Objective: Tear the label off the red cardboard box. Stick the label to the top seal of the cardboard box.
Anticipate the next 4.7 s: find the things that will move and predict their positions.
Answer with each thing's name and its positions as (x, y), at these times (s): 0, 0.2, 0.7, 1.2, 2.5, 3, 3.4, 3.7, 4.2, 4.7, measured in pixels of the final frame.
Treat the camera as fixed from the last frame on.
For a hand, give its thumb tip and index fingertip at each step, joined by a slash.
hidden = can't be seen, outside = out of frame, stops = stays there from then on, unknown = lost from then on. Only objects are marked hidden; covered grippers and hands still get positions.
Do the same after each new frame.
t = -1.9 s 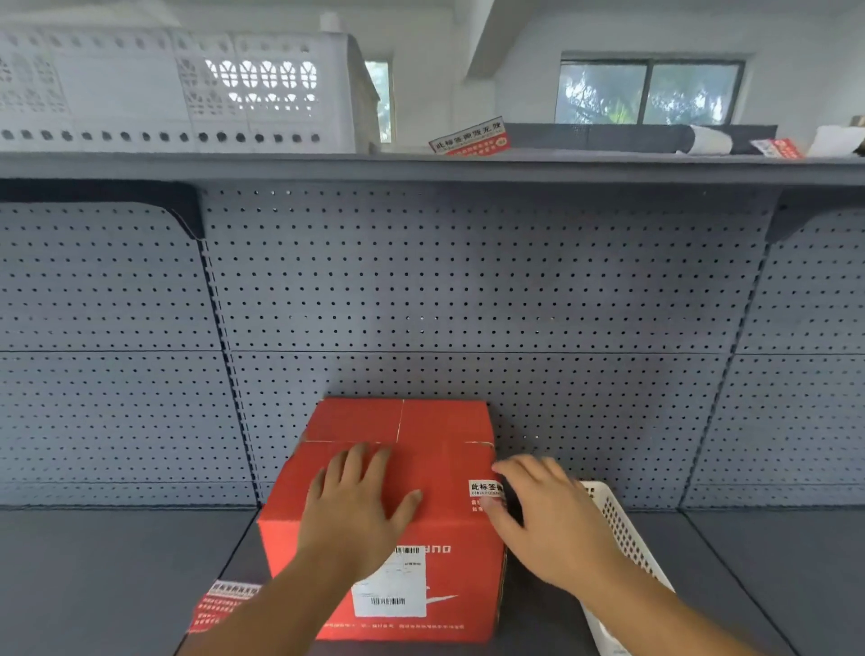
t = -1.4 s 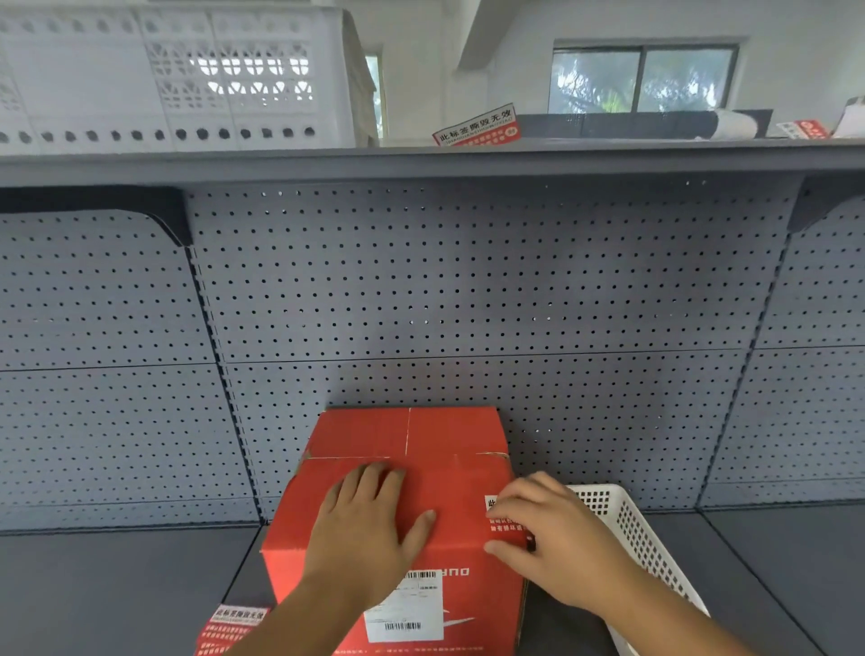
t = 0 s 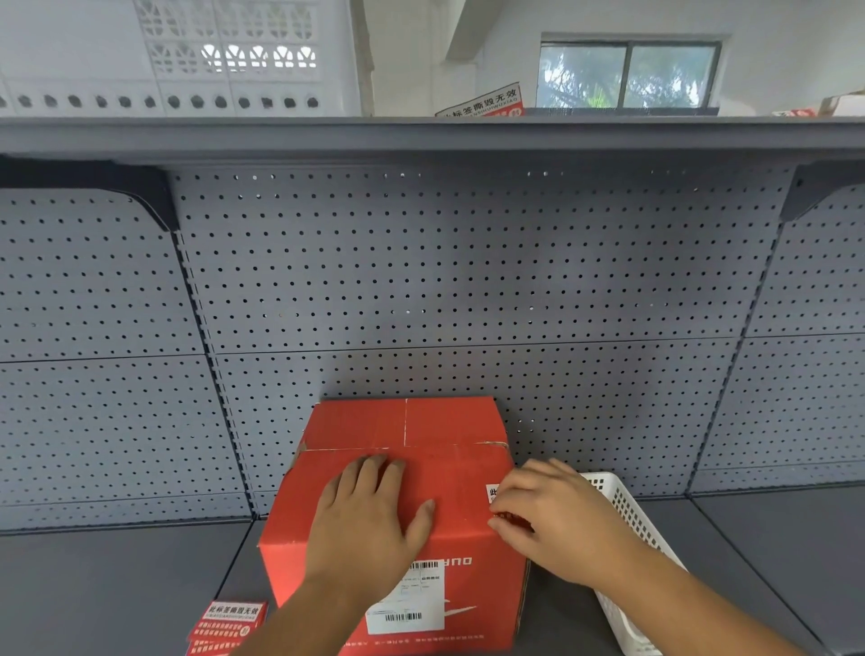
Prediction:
red and white seal label: (500, 503) (500, 503) (500, 503) (493, 496) (507, 498) (529, 491) (545, 496) (553, 505) (568, 453) (426, 426)
left hand: (428, 500)/(400, 469) (428, 498)/(400, 469) (428, 500)/(401, 470) (428, 500)/(400, 471) (427, 501)/(401, 470) (426, 501)/(398, 472) (426, 501)/(398, 475) (424, 501)/(398, 475) (427, 496)/(405, 464) (417, 427)/(425, 445)
right hand: (489, 519)/(493, 519) (491, 519)/(495, 519) (483, 525)/(490, 511) (496, 517)/(509, 524) (521, 512)/(528, 525) (553, 502)/(556, 515) (577, 509)/(570, 517) (592, 510)/(589, 531) (584, 468)/(576, 479) (445, 442)/(452, 451)

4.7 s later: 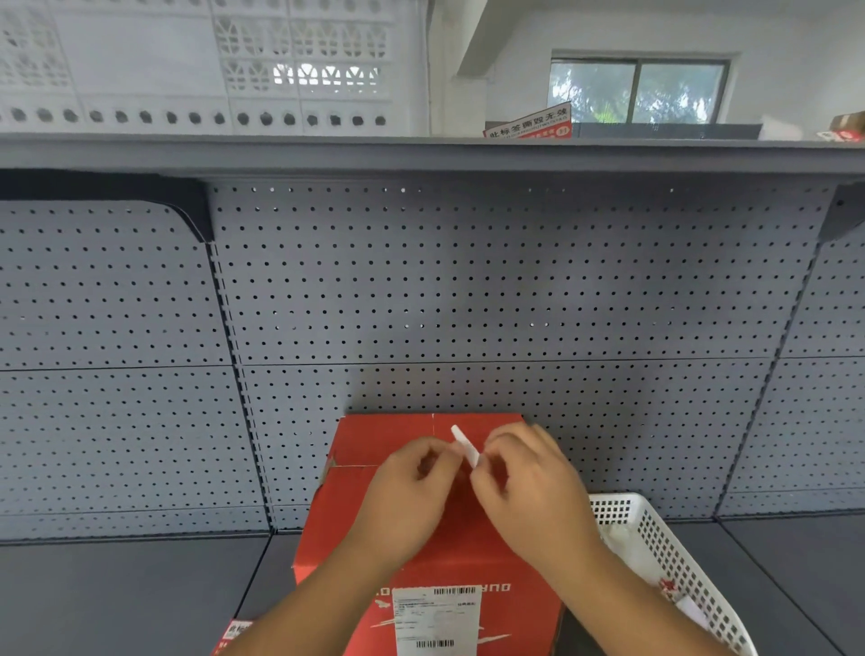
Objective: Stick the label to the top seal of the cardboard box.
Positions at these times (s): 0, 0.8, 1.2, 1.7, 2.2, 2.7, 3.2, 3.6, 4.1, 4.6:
red and white seal label: (466, 446) (434, 442) (433, 434) (434, 455) stops
left hand: (459, 448)/(467, 467) (409, 430)/(418, 449) (407, 419)/(391, 450) (408, 447)/(390, 471) (411, 448)/(392, 470) (410, 454)/(428, 443) (431, 473)/(427, 436) (429, 480)/(436, 441) (422, 480)/(428, 462) (438, 490)/(446, 457)
right hand: (486, 463)/(495, 473) (460, 428)/(466, 451) (457, 423)/(466, 450) (458, 441)/(473, 465) (458, 445)/(464, 462) (462, 443)/(450, 435) (451, 465)/(453, 434) (458, 473)/(447, 440) (465, 471)/(460, 468) (451, 481)/(441, 464)

